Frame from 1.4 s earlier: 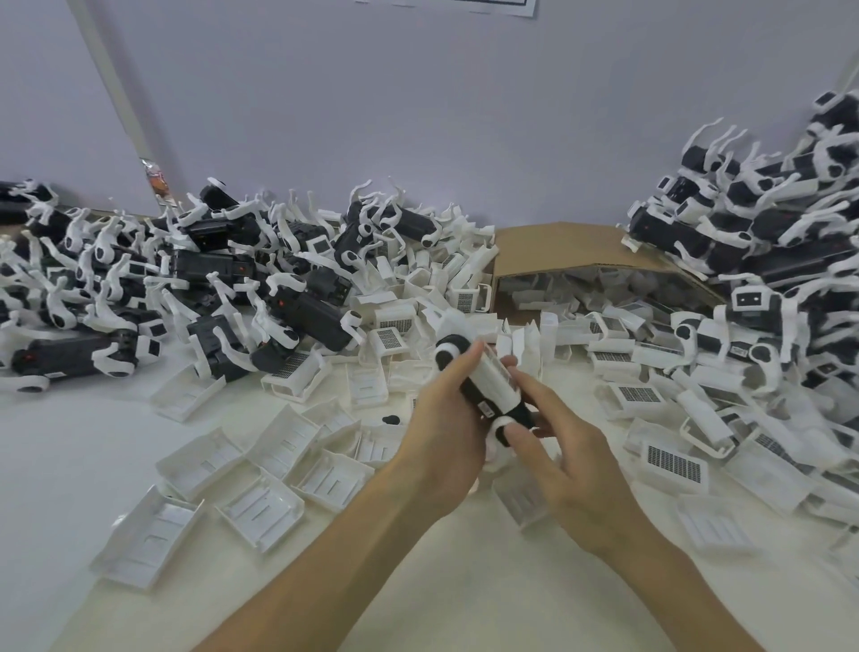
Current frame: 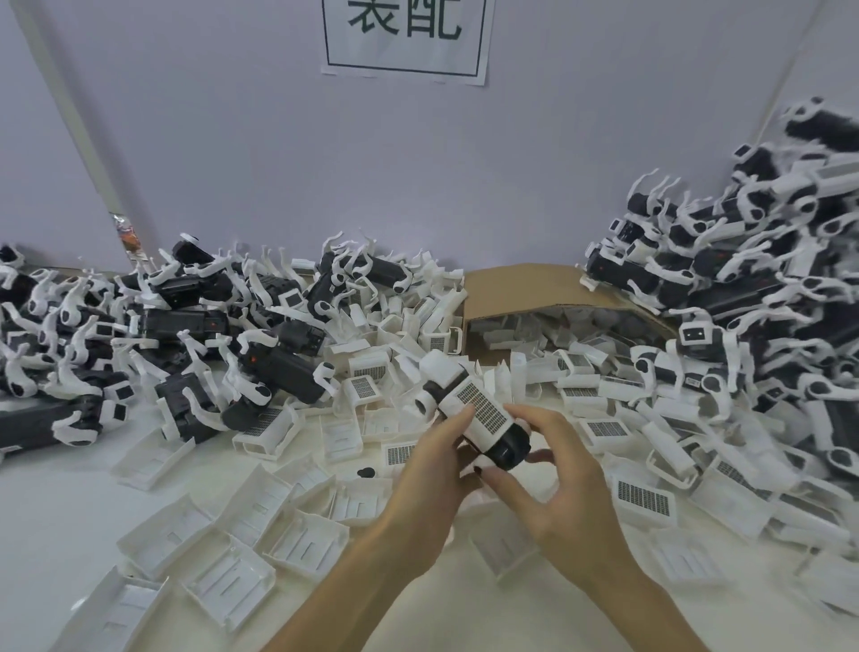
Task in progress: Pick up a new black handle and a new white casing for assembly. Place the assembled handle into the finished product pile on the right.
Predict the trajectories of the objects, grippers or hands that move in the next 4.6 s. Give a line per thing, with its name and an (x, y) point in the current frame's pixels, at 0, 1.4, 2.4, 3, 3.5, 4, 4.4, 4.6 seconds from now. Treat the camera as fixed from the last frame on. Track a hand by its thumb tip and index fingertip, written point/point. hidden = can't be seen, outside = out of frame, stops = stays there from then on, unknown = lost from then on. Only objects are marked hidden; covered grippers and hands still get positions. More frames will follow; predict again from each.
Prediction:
black handle with white legs: (286, 371) (286, 371) (286, 371) (351, 347) (351, 340) (427, 352) (453, 374) (473, 394)
white plastic casing: (501, 544) hidden (498, 522) (512, 463) (515, 459) (529, 406) (531, 412) (546, 401)
left hand: (488, 412)/(499, 403) (434, 400)/(433, 381) (343, 382)/(331, 372) (367, 388)/(380, 375) (355, 381)/(361, 386) (411, 412)/(434, 382) (414, 372)/(474, 378) (450, 383)/(488, 399)
right hand: (483, 466)/(499, 409) (509, 456)/(506, 430) (482, 507)/(472, 473) (518, 446)/(498, 436) (521, 438)/(511, 438) (513, 448)/(524, 384) (518, 438)/(540, 399) (535, 429)/(556, 384)

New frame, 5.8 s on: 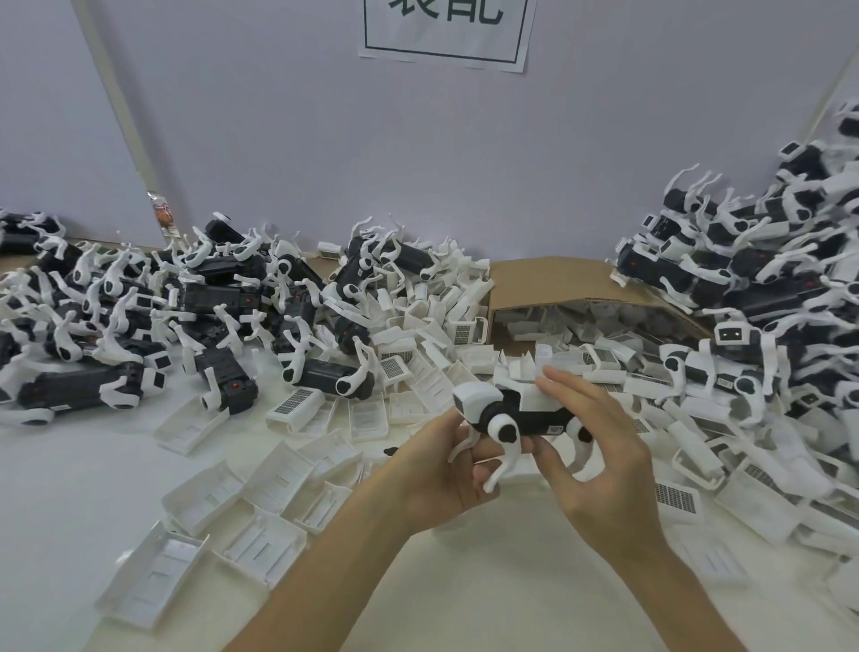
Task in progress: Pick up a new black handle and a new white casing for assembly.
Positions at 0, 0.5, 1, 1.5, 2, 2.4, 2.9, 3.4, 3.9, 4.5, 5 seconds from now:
black handle with white legs: (526, 414) (530, 427) (530, 442) (527, 420) (529, 416) (531, 414) (553, 420) (559, 424) (547, 419) (538, 419) (523, 419)
white plastic casing: (534, 393) (540, 410) (542, 427) (534, 397) (529, 405) (531, 407) (547, 442) (555, 456) (548, 426) (537, 415) (521, 404)
left hand: (498, 414)/(518, 439) (491, 399)/(516, 454) (500, 390)/(518, 450) (509, 399)/(533, 411) (522, 407)/(527, 393) (520, 416)/(534, 392) (544, 447)/(541, 396) (553, 452)/(552, 394) (564, 452)/(540, 390) (532, 416)/(533, 387) (522, 388)/(530, 405)
right hand: (529, 439)/(537, 381) (523, 449)/(534, 384) (523, 461)/(518, 401) (555, 440)/(551, 358) (538, 422)/(511, 410) (533, 426)/(520, 401) (551, 412)/(541, 384) (553, 426)/(553, 390) (534, 436)/(532, 391) (543, 420)/(521, 391) (578, 402)/(579, 398)

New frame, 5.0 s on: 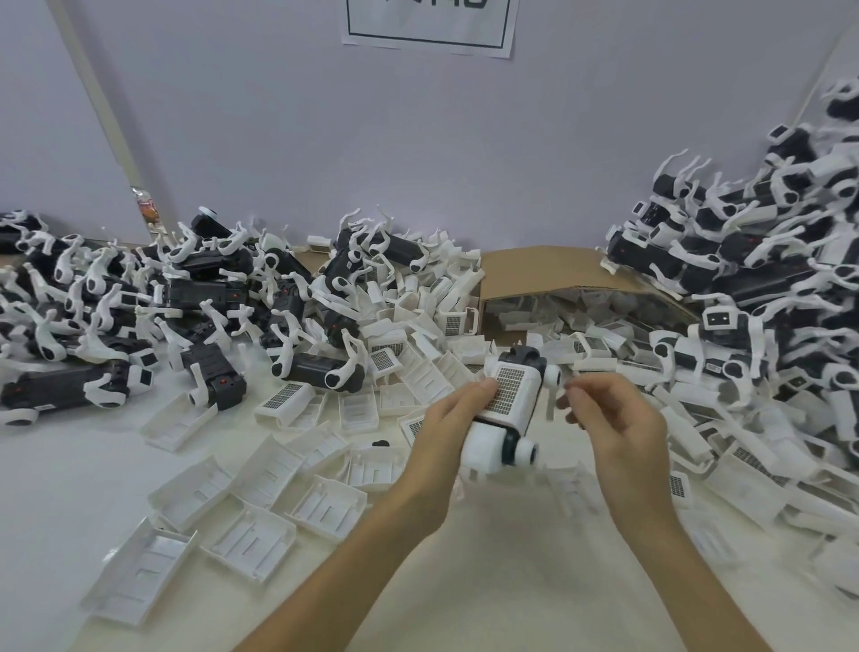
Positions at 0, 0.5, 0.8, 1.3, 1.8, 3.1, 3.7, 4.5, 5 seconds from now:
black handle with white legs: (510, 407) (515, 403) (520, 391) (525, 407) outside hidden hidden hidden hidden
white plastic casing: (509, 393) (529, 394) (544, 386) (732, 208) outside hidden hidden hidden hidden
black handle with white legs: (318, 370) (318, 370) (318, 370) (318, 370) (318, 370) (315, 365) (327, 365) (439, 337) (498, 367)
white plastic casing: hidden hidden hidden hidden (506, 452) (546, 405) (529, 396) (519, 408) (537, 389)
left hand: (509, 377)/(518, 394) (459, 359)/(503, 386) (443, 347)/(510, 382) (417, 356)/(471, 371) (418, 369)/(462, 387) (359, 349)/(366, 376) (336, 337)/(347, 377) (435, 355)/(450, 356) (502, 400)/(475, 406)
right hand: (567, 389)/(566, 385) (524, 437)/(533, 389) (528, 428)/(531, 396) (539, 422)/(507, 406) outside/(821, 93) (561, 390)/(561, 395) (528, 410)/(533, 396) (533, 400)/(535, 400) (528, 415)/(524, 370)

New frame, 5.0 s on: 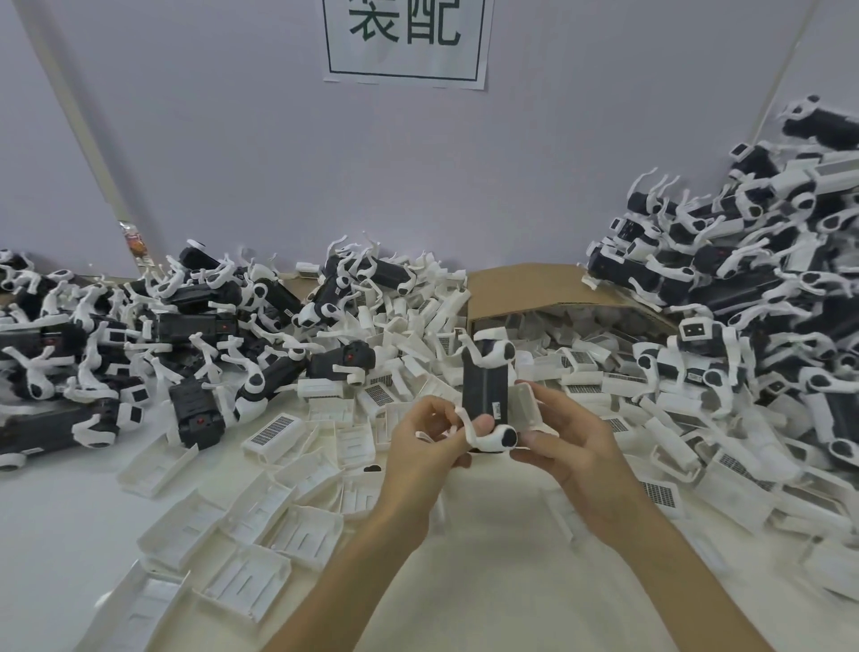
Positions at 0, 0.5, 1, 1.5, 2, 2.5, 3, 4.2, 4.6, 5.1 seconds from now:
black handle with white legs: (485, 389) (508, 406) (503, 401) (514, 409) (517, 421) (517, 421) (517, 420) (513, 422) (498, 419) (478, 427)
white plastic casing: (523, 409) (537, 414) (533, 408) (540, 413) hidden hidden hidden hidden (485, 401) (482, 411)
left hand: (491, 421)/(465, 428) (498, 434)/(494, 407) (478, 422)/(492, 406) (487, 427)/(499, 411) (499, 432)/(500, 406) (500, 432)/(500, 405) (498, 430)/(500, 403) (514, 436)/(512, 404) (496, 438)/(478, 395) (474, 442)/(471, 395)
right hand: (518, 433)/(512, 389) (538, 406)/(512, 397) (541, 400)/(513, 409) (538, 401)/(506, 400) (521, 418)/(504, 413) (516, 420)/(504, 410) (516, 415)/(506, 411) (508, 440)/(509, 406) (501, 445)/(515, 392) (484, 479)/(501, 388)

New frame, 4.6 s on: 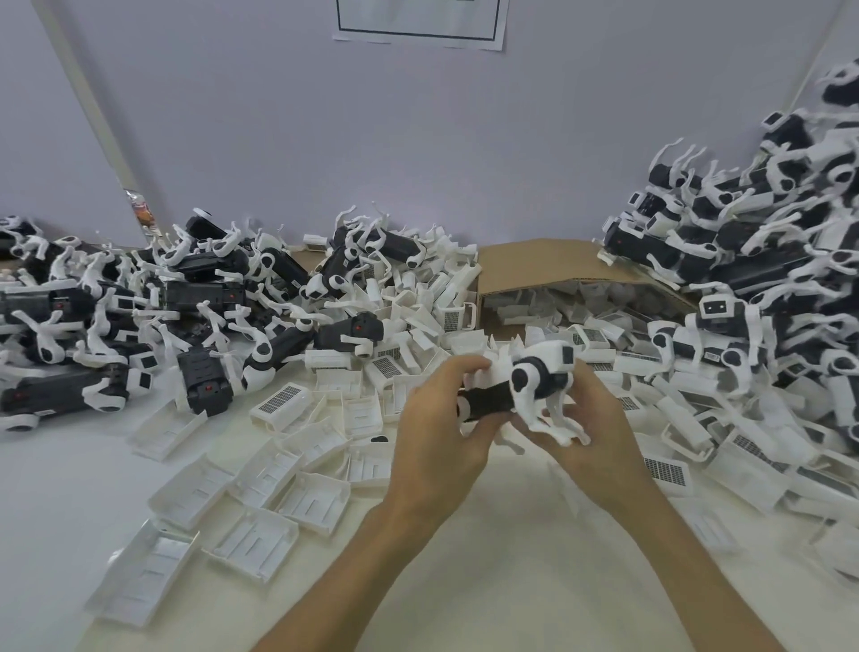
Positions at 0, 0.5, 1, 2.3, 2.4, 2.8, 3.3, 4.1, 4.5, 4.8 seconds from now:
black handle with white legs: (510, 391) (489, 399) (510, 420) (506, 435) (507, 433) (510, 432) (518, 425) (510, 404) (488, 419) (488, 419)
white plastic casing: (497, 372) (494, 383) (512, 401) (508, 418) (510, 416) (512, 415) (525, 419) (511, 396) (487, 411) (487, 412)
left hand: (506, 411)/(489, 367) (482, 416)/(481, 368) (505, 428)/(498, 375) (489, 448)/(491, 410) (494, 443)/(499, 400) (501, 436)/(500, 398) (469, 417)/(516, 377) (483, 364)/(504, 356) (458, 362)/(490, 375) (455, 362)/(498, 379)
right hand: (511, 418)/(526, 366) (492, 452)/(512, 362) (507, 439)/(508, 387) (506, 457)/(508, 416) (507, 452)/(507, 408) (504, 445)/(502, 398) (532, 391)/(517, 388) (518, 409)/(503, 423) (490, 431)/(491, 449) (488, 428)/(486, 436)

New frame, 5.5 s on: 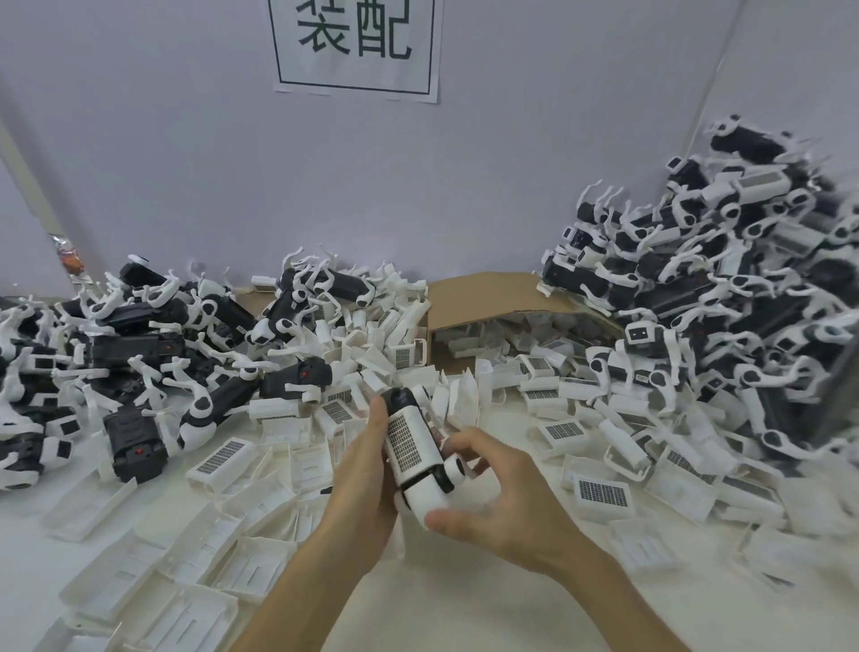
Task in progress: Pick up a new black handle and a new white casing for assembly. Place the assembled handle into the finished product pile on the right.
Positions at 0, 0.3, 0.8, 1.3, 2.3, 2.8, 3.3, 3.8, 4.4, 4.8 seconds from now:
black handle with white legs: (417, 450) (446, 404) (776, 67) hidden hidden hidden hidden hidden hidden hidden
white plastic casing: (411, 442) (443, 388) hidden hidden hidden hidden hidden hidden hidden hidden
black handle with white legs: (295, 378) (295, 378) (295, 378) (295, 378) (294, 385) (461, 377) (486, 412) (460, 437) (449, 429) (452, 431)
white plastic casing: (517, 519) (517, 519) (517, 519) (519, 519) (522, 519) (530, 489) (533, 488) (521, 509) (512, 499) (542, 470)
left hand: (381, 394)/(420, 411) (341, 409)/(363, 430) (364, 421)/(381, 433) (365, 415)/(384, 433) (312, 391)/(323, 404) (417, 407)/(419, 450) (427, 418)/(446, 426) (458, 433)/(471, 423) (446, 423)/(458, 421) (448, 425)/(460, 430)
right hand: (426, 516)/(435, 459) (491, 406)/(454, 412) (807, 65)/(730, 114) (466, 463)/(465, 430) (477, 434)/(483, 489) (497, 401)/(465, 430) (492, 422)/(488, 444) (462, 451)/(443, 444) (493, 410)/(452, 429) (544, 438)/(531, 453)

